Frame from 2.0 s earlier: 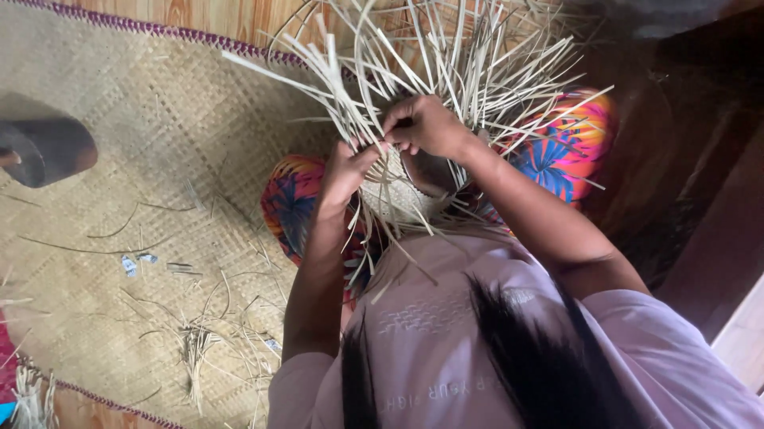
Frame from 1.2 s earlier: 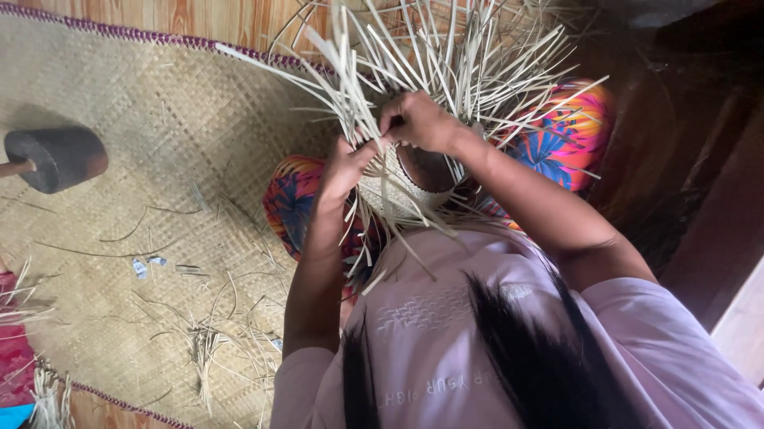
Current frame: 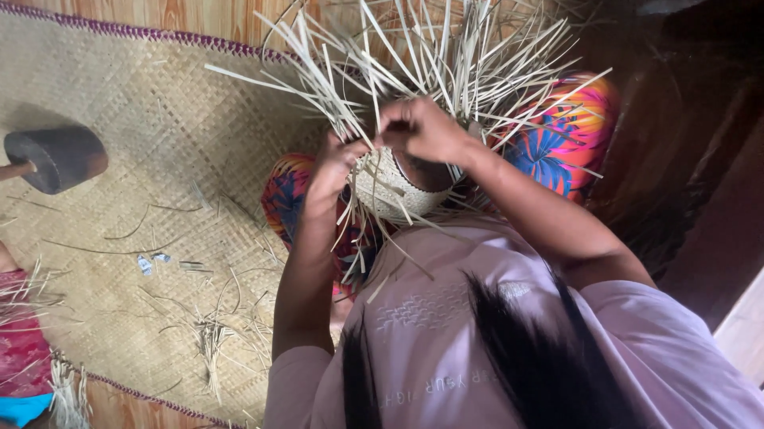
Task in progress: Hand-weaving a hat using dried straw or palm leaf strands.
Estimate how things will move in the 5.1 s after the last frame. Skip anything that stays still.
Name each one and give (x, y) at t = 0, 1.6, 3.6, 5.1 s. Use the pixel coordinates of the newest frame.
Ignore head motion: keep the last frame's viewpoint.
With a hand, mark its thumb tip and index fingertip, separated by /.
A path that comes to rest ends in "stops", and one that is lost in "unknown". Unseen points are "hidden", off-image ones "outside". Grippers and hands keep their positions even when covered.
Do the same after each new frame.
partly woven straw hat on wooden form: (406, 169) (403, 169) (397, 166) (389, 184)
right hand: (378, 142)/(376, 141) (397, 146)/(409, 150) (343, 50)/(352, 49) (372, 155)/(365, 154)

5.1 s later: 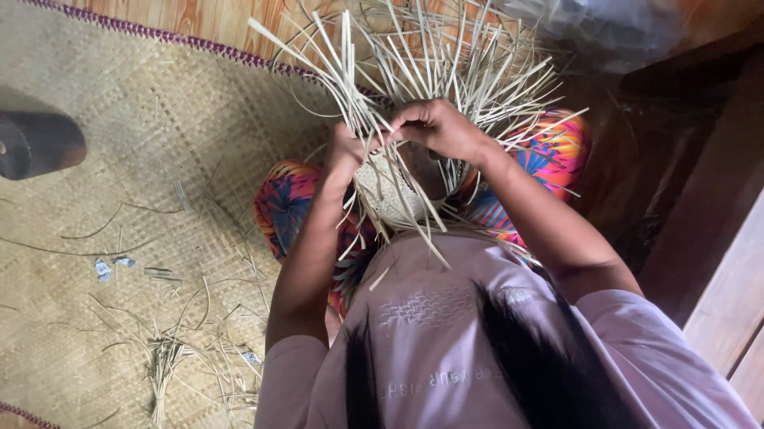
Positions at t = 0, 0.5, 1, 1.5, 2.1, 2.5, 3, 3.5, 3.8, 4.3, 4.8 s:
partly woven straw hat on wooden form: (403, 173) (403, 171) (397, 159) (395, 180) (396, 172) (402, 161) (404, 162) (403, 157) (403, 156) (403, 161) (391, 168)
left hand: (398, 134)/(391, 119) (380, 142)/(370, 143) (367, 161)/(366, 147) (373, 147)/(368, 137) (377, 144)/(374, 146) (389, 139)/(379, 151) (396, 137)/(377, 142) (389, 128)/(386, 127) (380, 123)/(378, 122) (389, 131)/(387, 124) (282, 121)/(263, 103)
right hand: (394, 140)/(387, 138) (348, 152)/(336, 158) (327, 189)/(322, 179) (399, 120)/(399, 120) (383, 161)/(375, 148) (405, 225)/(399, 226) (444, 136)/(433, 126) (393, 141)/(399, 137) (402, 147)/(391, 133) (401, 153)/(388, 142) (401, 159)/(379, 137)

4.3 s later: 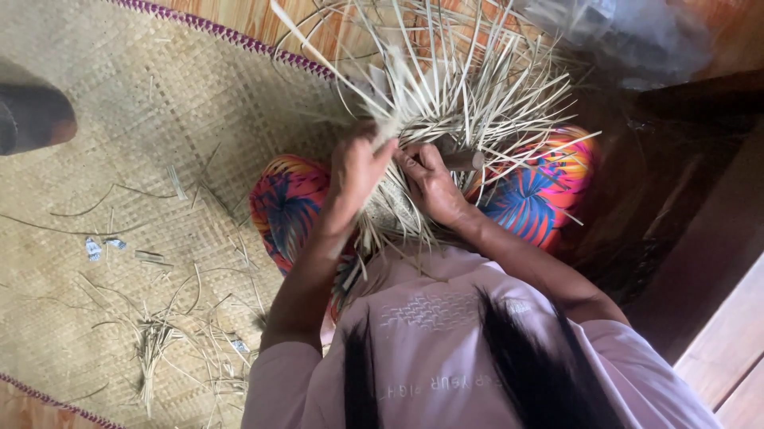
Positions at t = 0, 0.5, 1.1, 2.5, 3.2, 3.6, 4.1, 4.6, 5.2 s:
partly woven straw hat on wooden form: (406, 176) (393, 183) (391, 186) (393, 193) (382, 200) (382, 199) (387, 196) (389, 201) (386, 202)
left hand: (393, 144)/(392, 136) (281, 135)/(261, 115) (348, 156)/(342, 148) (343, 185)/(343, 188) (340, 188)/(338, 187) (339, 183)/(334, 176) (348, 182)/(345, 185) (353, 186)/(351, 181) (349, 183)/(353, 180)
right hand: (405, 169)/(391, 156) (404, 173)/(383, 151) (399, 180)/(378, 156) (403, 179)/(389, 153) (350, 179)/(345, 170) (365, 201)/(355, 184) (390, 201)/(387, 171) (369, 195)/(366, 164) (347, 191)/(346, 189)

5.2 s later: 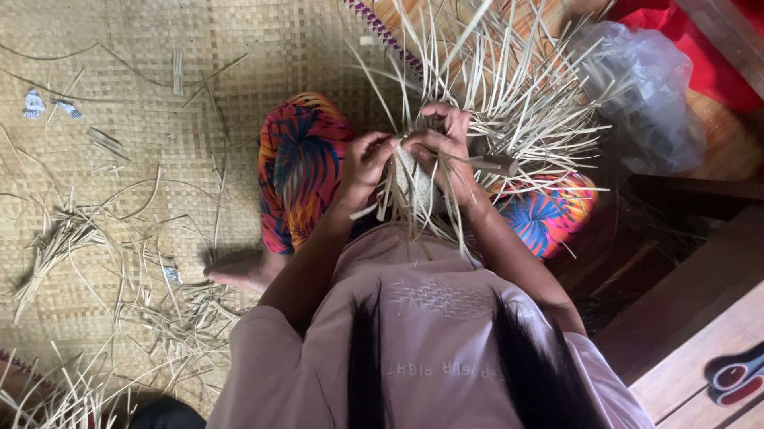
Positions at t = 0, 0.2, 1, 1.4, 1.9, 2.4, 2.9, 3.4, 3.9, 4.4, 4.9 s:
left hand: (394, 142)/(396, 141) (394, 142)/(396, 141) (394, 145)/(392, 142) (394, 139)/(396, 142) (402, 148)/(397, 142) (403, 147)/(399, 142) (398, 147)/(398, 133) (397, 144)/(389, 120) (392, 141)/(390, 130) (397, 139)/(394, 134) (396, 140)/(396, 133)
right hand: (405, 144)/(405, 141) (408, 137)/(412, 132) (405, 150)/(401, 145) (414, 156)/(412, 145) (437, 148)/(428, 134) (406, 124)/(396, 124) (402, 129)/(403, 128) (403, 137)/(400, 129) (407, 151)/(400, 149) (410, 148)/(408, 141) (408, 145)/(411, 131)

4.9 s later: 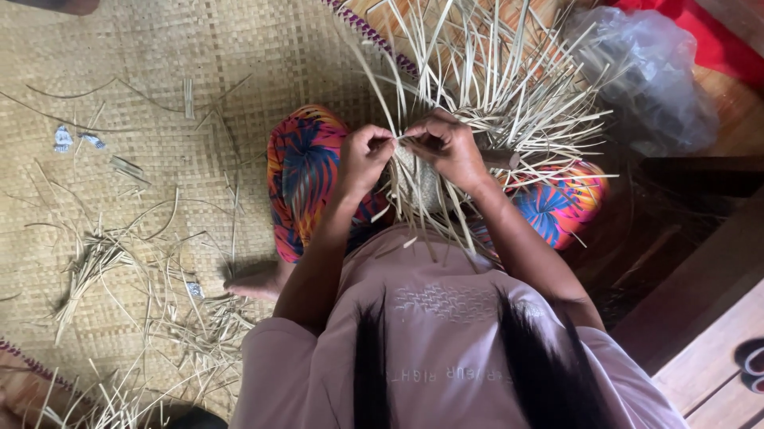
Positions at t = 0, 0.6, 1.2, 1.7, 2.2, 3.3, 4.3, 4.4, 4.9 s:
right hand: (403, 147)/(405, 134) (409, 139)/(406, 133) (404, 135)/(403, 129) (406, 144)/(409, 133) (408, 147)/(401, 146) (411, 130)/(407, 125) (422, 155)/(430, 128) (418, 159)/(420, 143) (407, 129)/(411, 124)

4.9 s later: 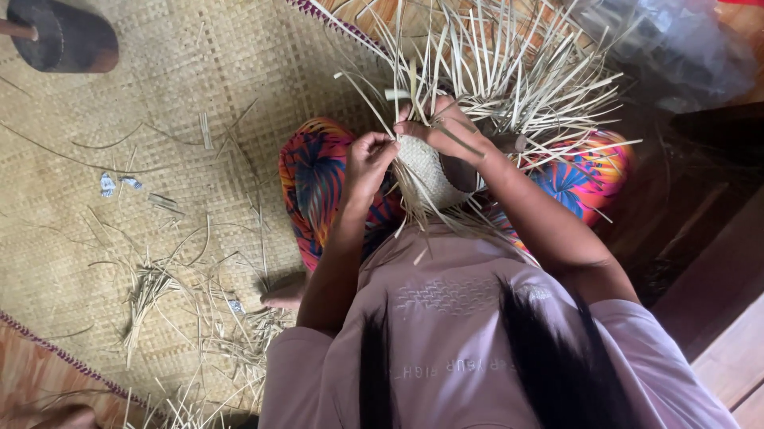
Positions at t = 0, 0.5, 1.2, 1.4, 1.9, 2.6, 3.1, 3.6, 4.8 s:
right hand: (395, 130)/(399, 125) (399, 133)/(404, 125) (399, 127)/(403, 116) (396, 134)/(399, 118) (401, 140)/(400, 132) (412, 170)/(400, 160) (398, 154)/(392, 141) (385, 134)/(399, 124) (396, 135)/(400, 119)

